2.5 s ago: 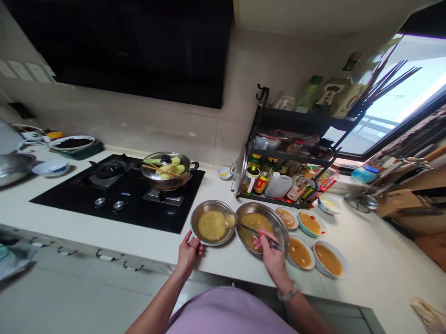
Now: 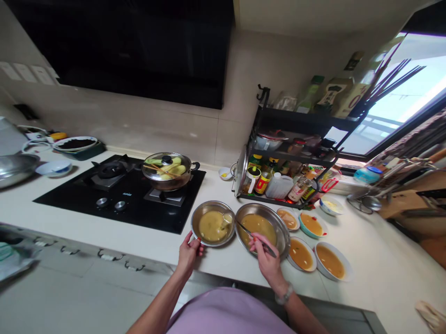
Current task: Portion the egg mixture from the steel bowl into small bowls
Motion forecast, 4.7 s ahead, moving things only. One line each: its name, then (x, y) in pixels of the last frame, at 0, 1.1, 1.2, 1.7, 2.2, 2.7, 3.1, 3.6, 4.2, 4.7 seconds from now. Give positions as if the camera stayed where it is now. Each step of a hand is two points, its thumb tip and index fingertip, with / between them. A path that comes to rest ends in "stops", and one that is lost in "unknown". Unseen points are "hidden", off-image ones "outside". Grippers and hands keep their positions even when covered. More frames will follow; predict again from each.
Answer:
steel ladle with black handle: (247, 230) (279, 247) (279, 247) (280, 243) (258, 231) (252, 231) (282, 244) (276, 245) (277, 241) (257, 229)
right hand: (257, 240)/(252, 235) (290, 248)/(287, 249) (291, 248)/(288, 248) (290, 244)/(289, 244) (270, 232)/(268, 232) (260, 247)/(255, 240) (287, 248)/(286, 245) (286, 245)/(285, 245) (287, 241)/(286, 242) (268, 231)/(266, 230)

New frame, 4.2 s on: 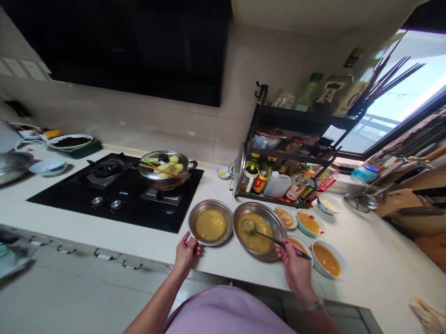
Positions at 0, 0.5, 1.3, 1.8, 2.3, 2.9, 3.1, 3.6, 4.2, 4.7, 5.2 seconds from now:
steel ladle with black handle: (275, 240) (254, 228) (258, 228) (277, 245) (277, 246) (269, 234) (256, 228) (247, 229) (279, 240) stops
left hand: (198, 236)/(191, 230) (199, 235)/(192, 229) (198, 236)/(191, 230) (198, 236)/(191, 230) (198, 236)/(191, 230) (199, 235)/(192, 230) (199, 236)/(193, 231) (227, 250)/(225, 257) (245, 243)/(243, 250) (244, 247)/(243, 255) (245, 249)/(245, 253)
right hand: (284, 240)/(283, 240) (265, 230)/(263, 229) (266, 236)/(262, 232) (283, 249)/(281, 246) (287, 248)/(285, 247) (280, 235)/(278, 234) (268, 229)/(266, 229) (256, 244)/(251, 238) (286, 248)/(284, 244) (290, 245)/(286, 242) (286, 241)/(286, 241)

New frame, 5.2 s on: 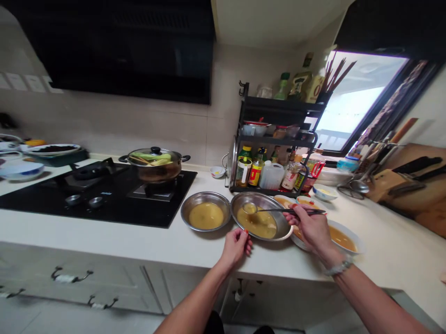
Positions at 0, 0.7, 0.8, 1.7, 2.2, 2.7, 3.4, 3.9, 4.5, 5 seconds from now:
steel ladle with black handle: (281, 210) (241, 215) (257, 213) (286, 232) (284, 223) (243, 212) (288, 232) (283, 229) (255, 210) (253, 214)
right hand: (289, 204)/(290, 207) (252, 227)/(244, 224) (270, 223)/(261, 219) (296, 228)/(295, 229) (295, 217)/(296, 220) (253, 209)/(250, 209) (295, 236)/(292, 232) (294, 224)/(296, 224) (267, 202)/(268, 204) (265, 224)/(259, 219)

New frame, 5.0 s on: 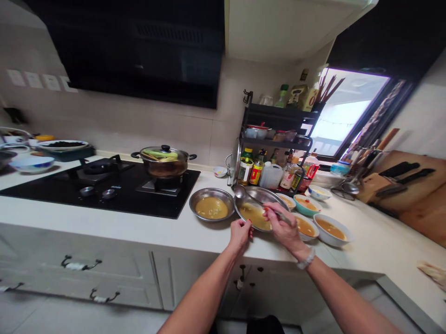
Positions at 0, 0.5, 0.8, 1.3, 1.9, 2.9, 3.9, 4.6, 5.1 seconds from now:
steel ladle with black handle: (258, 202) (288, 225) (285, 221) (282, 210) (239, 202) (285, 221) (254, 201) (288, 214) (286, 224)
right hand: (269, 210)/(263, 207) (297, 221)/(295, 222) (296, 216)/(298, 219) (293, 205)/(294, 207) (248, 207)/(244, 206) (295, 217)/(297, 219) (266, 195)/(267, 197) (295, 215)/(293, 213) (296, 218)/(297, 221)

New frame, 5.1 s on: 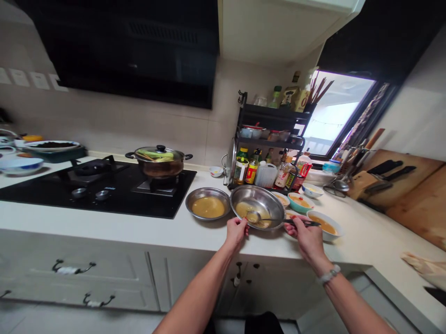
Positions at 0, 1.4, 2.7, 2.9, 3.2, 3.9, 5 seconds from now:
steel ladle with black handle: (280, 220) (243, 199) (278, 215) (274, 209) (254, 201) (271, 209) (276, 212)
right hand: (290, 214)/(291, 218) (252, 205)/(249, 202) (288, 211)/(290, 213) (284, 205)/(287, 207) (264, 195)/(266, 198) (277, 212)/(276, 210) (285, 207)/(288, 209)

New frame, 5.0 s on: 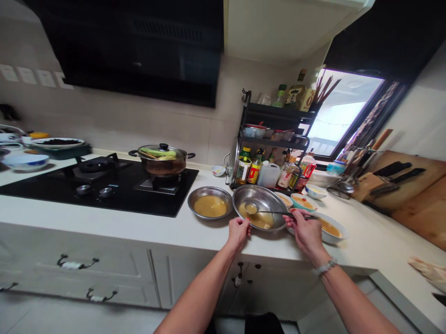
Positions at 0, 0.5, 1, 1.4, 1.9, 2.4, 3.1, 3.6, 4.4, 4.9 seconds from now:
steel ladle with black handle: (279, 212) (255, 201) (257, 200) (284, 221) (280, 222) (282, 215) (242, 201) (272, 205) (284, 223) (283, 222)
right hand: (289, 208)/(292, 210) (265, 196)/(267, 198) (267, 210)/(263, 205) (292, 223)/(290, 222) (291, 219)/(292, 220) (293, 212)/(295, 214) (250, 198)/(249, 198) (281, 208)/(279, 206) (294, 219)/(296, 221) (295, 219)/(297, 220)

